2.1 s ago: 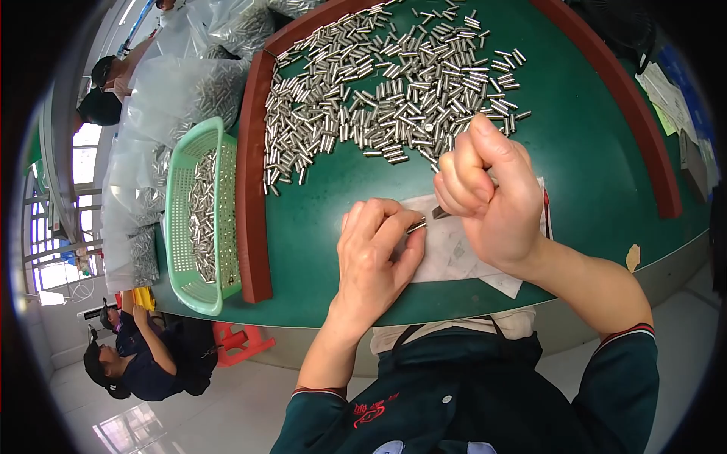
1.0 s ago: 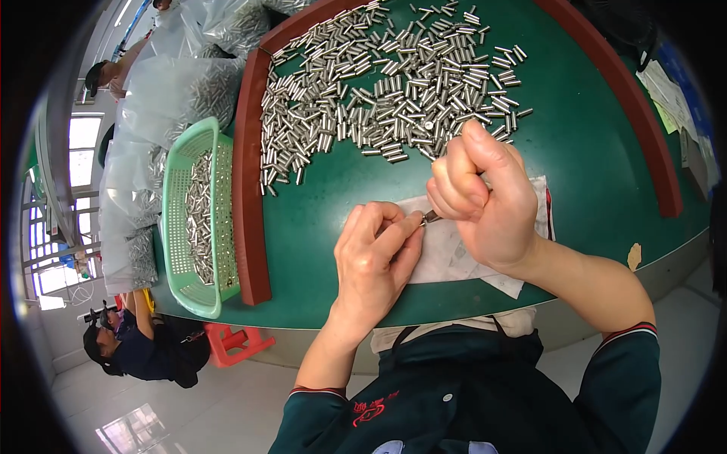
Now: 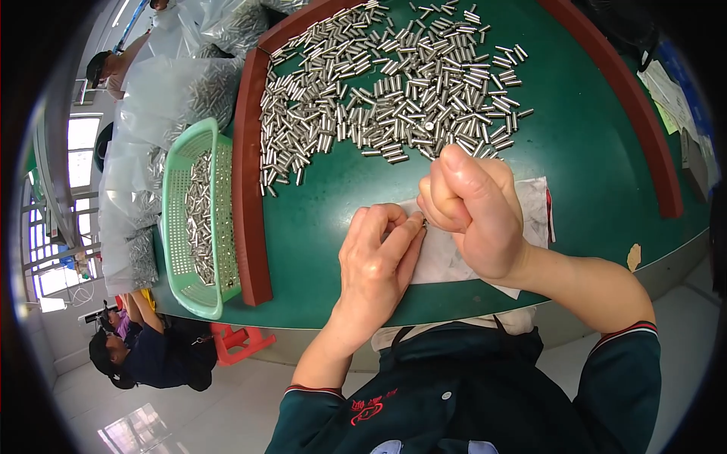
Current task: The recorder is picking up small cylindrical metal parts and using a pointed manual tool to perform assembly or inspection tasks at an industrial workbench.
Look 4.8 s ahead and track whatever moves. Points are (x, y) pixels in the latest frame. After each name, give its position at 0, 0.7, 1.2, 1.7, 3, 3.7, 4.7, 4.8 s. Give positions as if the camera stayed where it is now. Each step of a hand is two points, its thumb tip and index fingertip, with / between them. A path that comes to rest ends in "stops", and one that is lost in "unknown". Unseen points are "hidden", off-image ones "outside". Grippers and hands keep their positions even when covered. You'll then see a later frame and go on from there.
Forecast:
pair of small steel pins: (421, 224) (373, 185) (359, 181) hidden hidden hidden hidden hidden
left hand: (413, 233)/(416, 219) (367, 187)/(377, 176) (344, 175)/(371, 164) (339, 173)/(368, 165) (384, 251)/(379, 209) (333, 218)/(355, 186) (355, 174)/(353, 166) (362, 162)/(361, 154)
right hand: (453, 146)/(471, 217) (459, 141)/(471, 205) (461, 134)/(477, 200) (462, 132)/(479, 199) (467, 123)/(481, 190) (463, 127)/(480, 193) stops

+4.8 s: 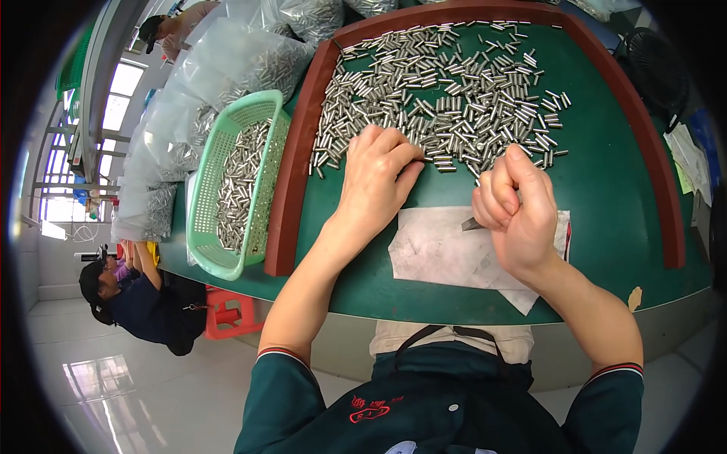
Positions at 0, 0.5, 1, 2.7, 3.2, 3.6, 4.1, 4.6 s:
small steel pin: (424, 160) (413, 165) (413, 165) (458, 230) (432, 193) (418, 178) (412, 177) hidden
left hand: (413, 166)/(414, 158) (406, 168)/(415, 162) (404, 168)/(416, 163) (445, 236)/(444, 232) (424, 196)/(429, 190) (409, 172)/(425, 169) (403, 165)/(423, 166) (439, 180)/(438, 171)

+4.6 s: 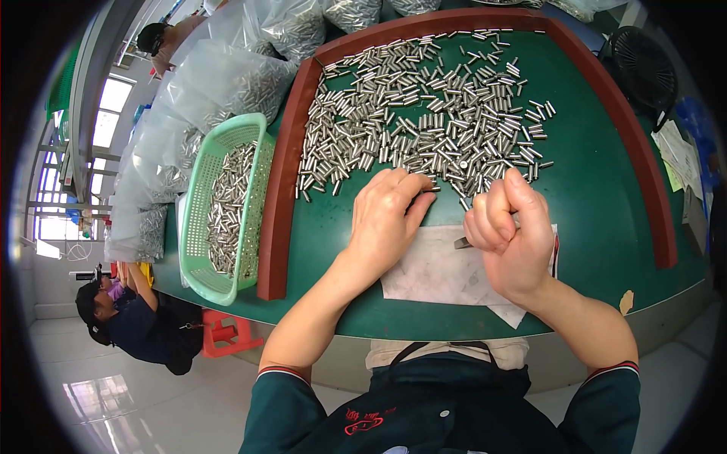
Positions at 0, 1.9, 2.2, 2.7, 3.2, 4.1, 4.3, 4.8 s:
small steel pin: (433, 190) (445, 245) (443, 246) hidden hidden (394, 196) (391, 192) hidden
left hand: (424, 198)/(422, 189) (434, 252)/(426, 251) (433, 252)/(426, 251) unknown

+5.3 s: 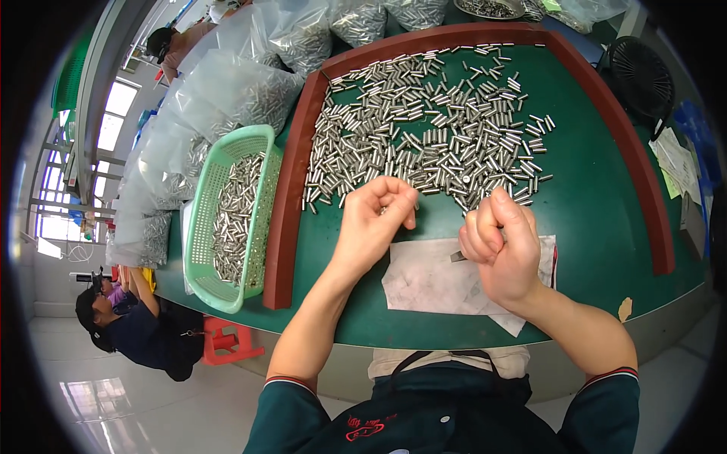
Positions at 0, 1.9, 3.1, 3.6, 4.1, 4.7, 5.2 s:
small steel pin: hidden (442, 261) (420, 236) (402, 215) hidden hidden hidden
small steel pin: hidden hidden hidden hidden (429, 194) (444, 255) (444, 255)
left hand: (411, 194)/(411, 200) (430, 269)/(423, 267) (413, 235)/(415, 234) (392, 206)/(407, 211) (422, 201)/(419, 191) (430, 259)/(426, 256) (432, 261)/(427, 257)

